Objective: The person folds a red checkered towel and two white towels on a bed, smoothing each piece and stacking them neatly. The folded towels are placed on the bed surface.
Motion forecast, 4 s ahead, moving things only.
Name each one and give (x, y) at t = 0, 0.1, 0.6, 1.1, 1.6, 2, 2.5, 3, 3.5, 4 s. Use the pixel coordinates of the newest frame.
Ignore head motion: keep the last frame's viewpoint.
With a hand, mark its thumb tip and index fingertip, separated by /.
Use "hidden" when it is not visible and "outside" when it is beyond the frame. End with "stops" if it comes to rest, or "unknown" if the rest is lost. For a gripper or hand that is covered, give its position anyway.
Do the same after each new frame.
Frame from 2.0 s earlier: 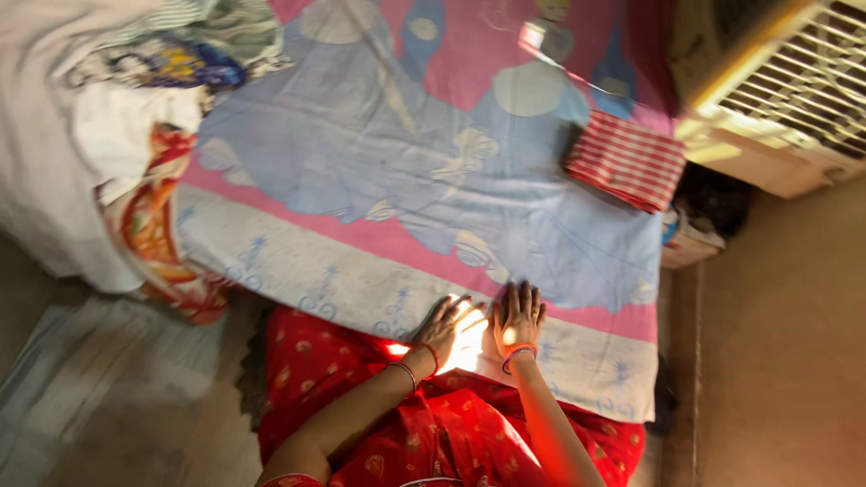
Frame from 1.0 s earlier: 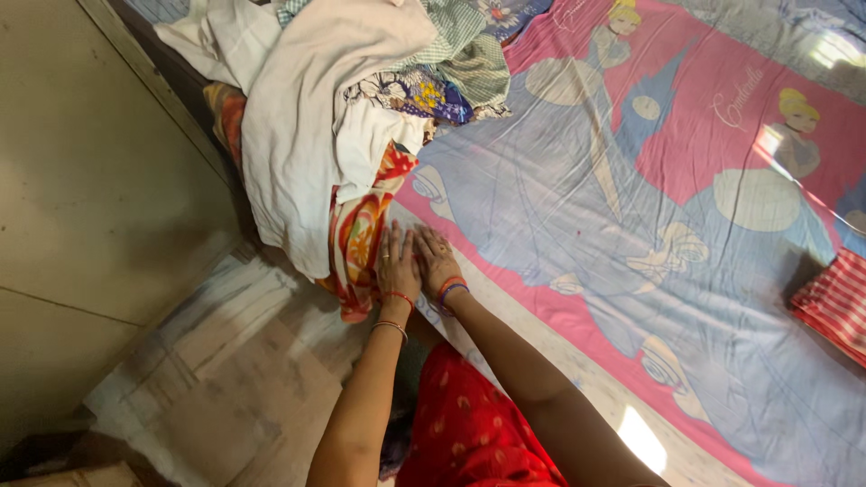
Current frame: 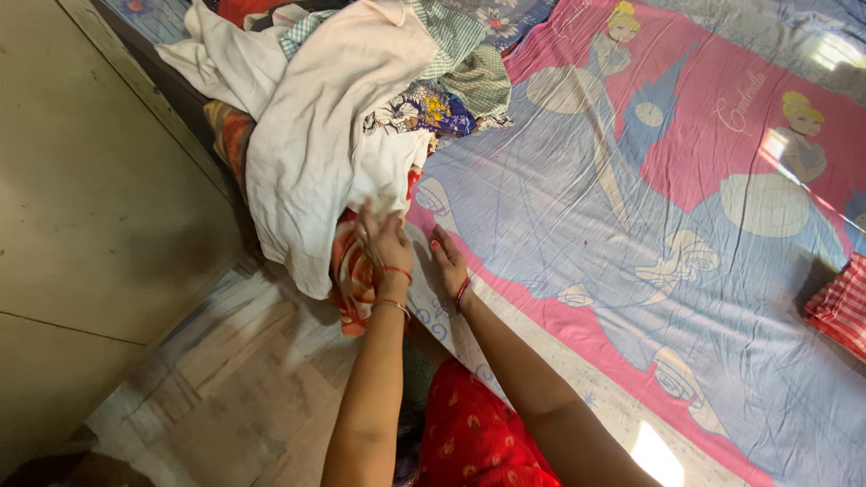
off-white towel: (314, 129) (314, 129) (324, 130) (359, 149) (550, 325) (646, 421) (636, 394) (689, 424) (778, 483) outside
left hand: (400, 231)/(401, 217) (384, 218)/(385, 212) (343, 210)/(341, 207) (379, 225)/(377, 217) (616, 382)/(618, 375) (527, 326)/(498, 299) (565, 376)/(580, 373) (506, 415)/(507, 340) (503, 392)/(505, 369) (529, 422)/(538, 404)
right hand: (435, 243)/(437, 225) (436, 249)/(436, 231) (436, 251)/(436, 235) (446, 247)/(441, 233) (602, 338)/(592, 324) (683, 481)/(676, 454) (573, 319)/(589, 297) (730, 364)/(724, 373) outside outside/(837, 479)

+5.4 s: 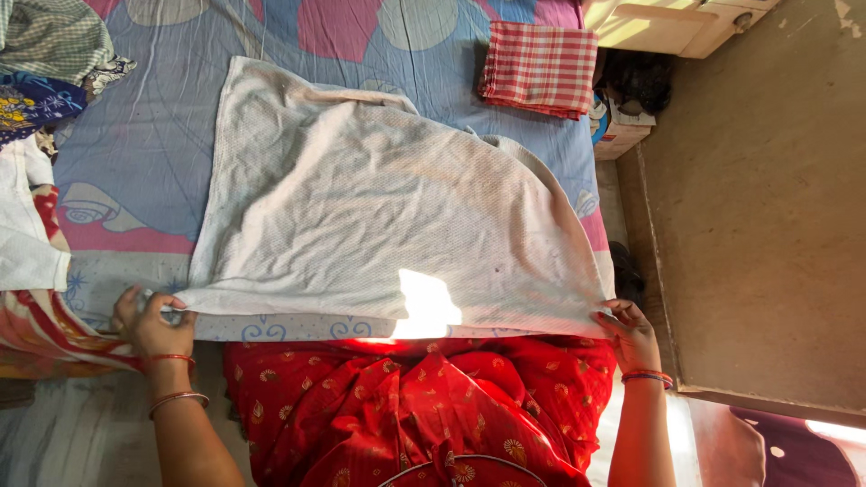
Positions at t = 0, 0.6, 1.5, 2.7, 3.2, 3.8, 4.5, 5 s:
left hand: (192, 313)/(182, 314) (189, 291)/(165, 297) (130, 318)/(108, 318) (151, 191)/(132, 195) (409, 244)/(408, 237) (429, 257)/(428, 245) (429, 265)/(433, 243) (430, 252)/(428, 250)
right hand: (601, 316)/(608, 304) (604, 313)/(603, 296) (660, 302)/(666, 296) (616, 155)/(620, 162) (469, 239)/(470, 235) (440, 255)/(441, 249) stops

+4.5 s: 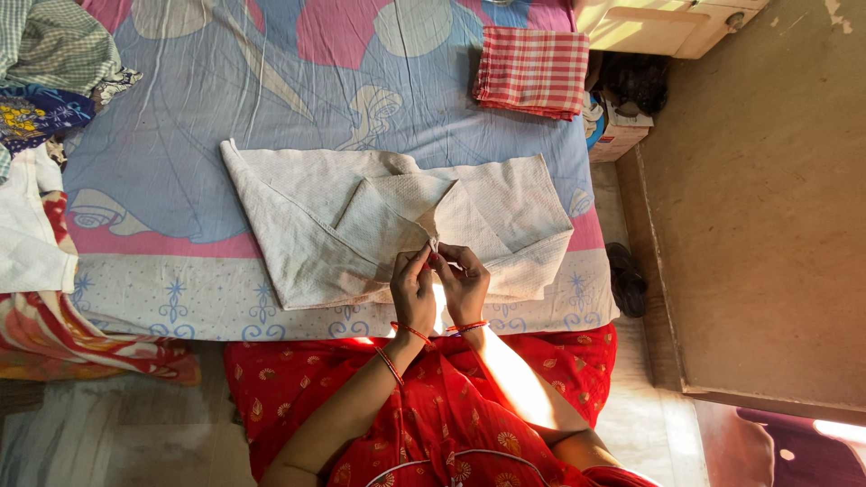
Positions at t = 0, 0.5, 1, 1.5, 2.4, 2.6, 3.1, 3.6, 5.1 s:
off-white towel: (398, 226) (397, 225) (397, 228) (397, 225) (441, 233) (457, 222) (485, 72) (449, 115) outside
left hand: (426, 264)/(430, 243) (427, 251)/(424, 249) (429, 256)/(428, 253) (424, 229)/(422, 238) (403, 180)/(406, 173) (380, 135)/(389, 135) outside outside outside
right hand: (436, 258)/(439, 246) (440, 257)/(439, 248) (437, 259)/(437, 254) (446, 264)/(444, 261) (545, 311)/(538, 306) (627, 267)/(637, 271) (780, 74)/(794, 57) (733, 0)/outside outside

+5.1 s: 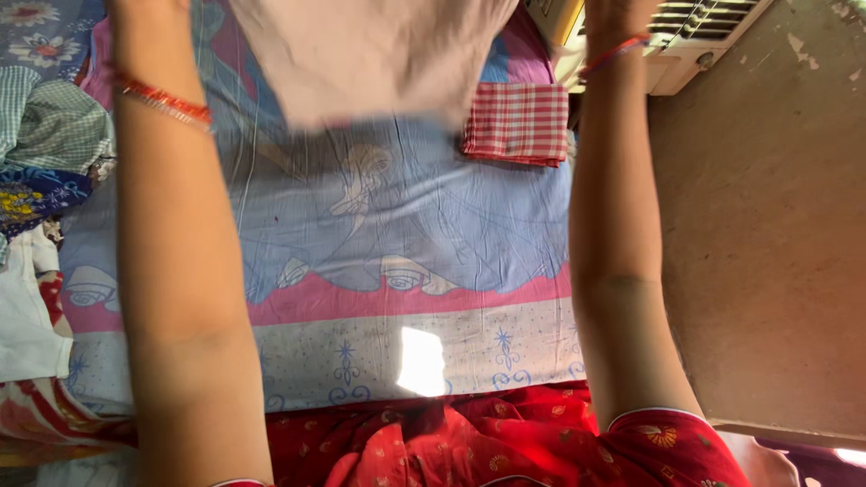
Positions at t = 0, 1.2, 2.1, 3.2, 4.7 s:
off-white towel: (379, 47) (396, 263) (393, 260) (394, 272) (386, 267)
left hand: (215, 45)/(223, 22) (310, 413)/(315, 400) (352, 312)/(336, 292) (301, 241)/(297, 226) (309, 259)/(302, 240)
right hand: (556, 14)/outside (532, 351)/(525, 343) (446, 297)/(447, 273) (446, 139)/(450, 138) (387, 157)/(377, 147)

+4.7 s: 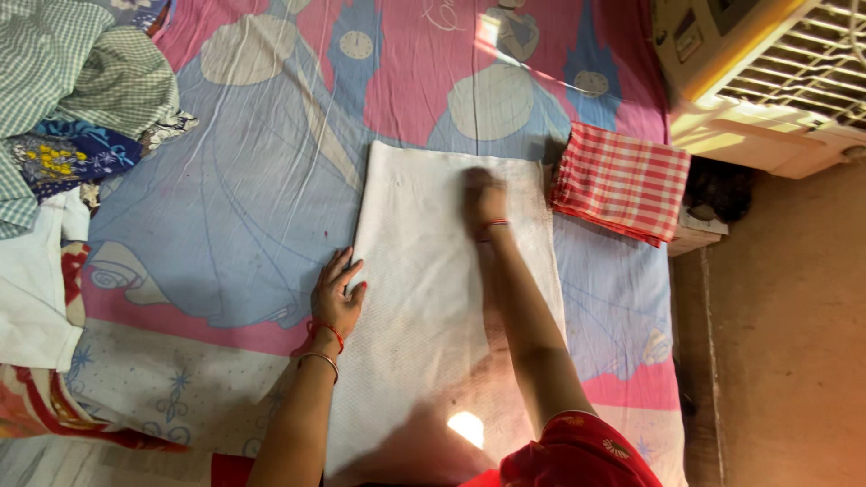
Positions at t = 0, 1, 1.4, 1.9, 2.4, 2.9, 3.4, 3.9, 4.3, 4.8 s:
off-white towel: (444, 311) (455, 320) (457, 311) (463, 325) (459, 375) (455, 391) (445, 318) (448, 329) stops
left hand: (364, 282)/(362, 260) (364, 336)/(367, 312) (319, 428)/(341, 397) (345, 453)/(357, 449) outside (298, 379)/(305, 360) (358, 234)/(354, 233) (370, 248)/(358, 230) (429, 300)/(422, 271) (444, 357)/(436, 323)
right hand: (471, 180)/(463, 167) (530, 378)/(527, 359) (588, 467)/(575, 454) (586, 479)/(578, 461) outside (663, 412)/(652, 393) (559, 253)/(558, 252) (562, 265)/(577, 256) (467, 299)/(485, 272) (459, 360)/(482, 328)

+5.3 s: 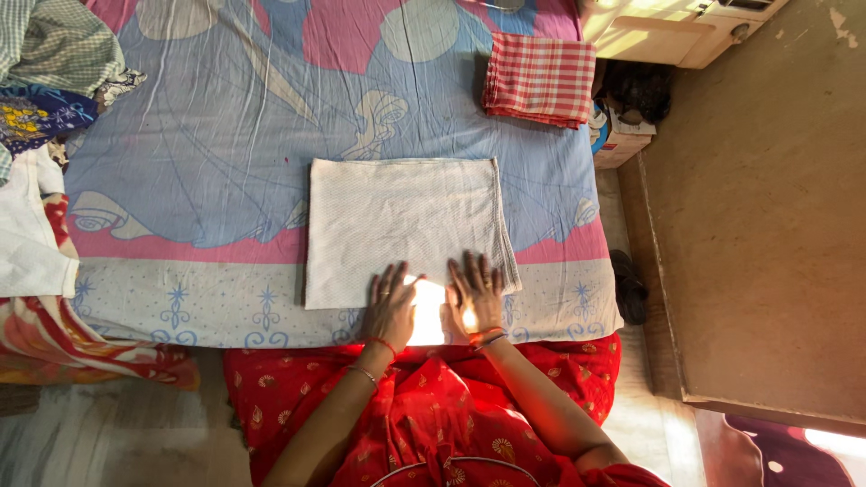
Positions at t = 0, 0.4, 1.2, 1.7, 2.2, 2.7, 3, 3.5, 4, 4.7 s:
left hand: (415, 301)/(420, 274) (355, 313)/(362, 282) (313, 304)/(322, 291) (302, 220)/(299, 207) (321, 209)/(311, 201) (410, 238)/(397, 214) (374, 237)/(354, 210) (420, 222)/(409, 194) (334, 237)/(306, 222) (332, 247)/(322, 250)
right hand: (451, 284)/(451, 255) (504, 301)/(500, 278) (530, 296)/(520, 283) (527, 211)/(521, 212) (504, 194)/(502, 199) (427, 237)/(440, 210) (466, 233)/(487, 209) (429, 214)/(446, 187) (462, 213)/(479, 189) (409, 272)/(415, 241)

